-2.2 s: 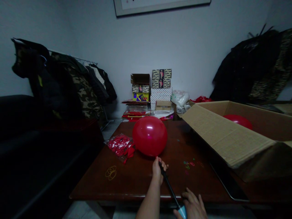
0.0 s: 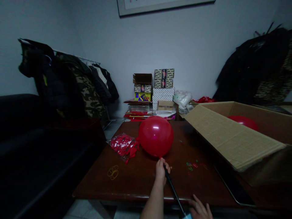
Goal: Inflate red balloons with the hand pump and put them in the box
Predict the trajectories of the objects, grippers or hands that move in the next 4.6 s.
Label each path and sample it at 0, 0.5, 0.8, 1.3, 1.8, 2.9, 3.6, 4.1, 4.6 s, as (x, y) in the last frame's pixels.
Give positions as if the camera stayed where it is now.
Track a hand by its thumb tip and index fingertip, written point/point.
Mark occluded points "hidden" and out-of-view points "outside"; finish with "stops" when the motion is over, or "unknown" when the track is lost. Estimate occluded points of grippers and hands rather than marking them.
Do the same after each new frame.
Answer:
inflated red balloon: (156, 136) (151, 137) (153, 136) (156, 136) (153, 136) (163, 137) (153, 136) (150, 138) (153, 137)
blue and black hand pump: (183, 212) (180, 201) (174, 189) (182, 208) (183, 208) (181, 204) (173, 190) (175, 191) (183, 204)

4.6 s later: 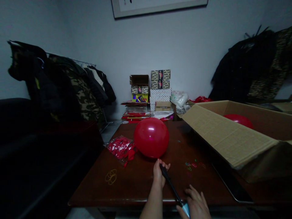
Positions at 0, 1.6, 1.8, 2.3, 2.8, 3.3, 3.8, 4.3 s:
inflated red balloon: (151, 138) (152, 137) (153, 136) (155, 137) (153, 137) (157, 136) (158, 137) (154, 137)
blue and black hand pump: (183, 206) (179, 199) (173, 190) (179, 200) (182, 212) (171, 190) (181, 208) (181, 206)
right hand: (179, 208)/(183, 202) (174, 195)/(177, 192) (167, 179)/(170, 177) (176, 202)/(180, 192) (178, 211)/(181, 206) (166, 177)/(169, 175) (177, 210)/(182, 203) (176, 204)/(180, 200)

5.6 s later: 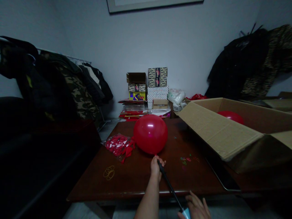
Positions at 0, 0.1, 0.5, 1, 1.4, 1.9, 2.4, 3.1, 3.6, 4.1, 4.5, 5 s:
inflated red balloon: (151, 134) (151, 135) (150, 133) (151, 133) (156, 133) (155, 133) (152, 133) (153, 136) (160, 135) (160, 135) (161, 134) (161, 134)
blue and black hand pump: (182, 210) (181, 207) (169, 180) (167, 180) (177, 189) (189, 199) (198, 202) (181, 185) (188, 184) stops
left hand: (157, 155)/(158, 160) (157, 155)/(158, 159) (156, 154)/(158, 158) (157, 153)/(158, 158) (158, 153)/(158, 157) (161, 153)/(160, 157) (154, 151)/(156, 156) (162, 155)/(165, 160) (164, 155)/(167, 161) (167, 159)/(171, 163) (166, 158)/(171, 163) (165, 156)/(170, 160)

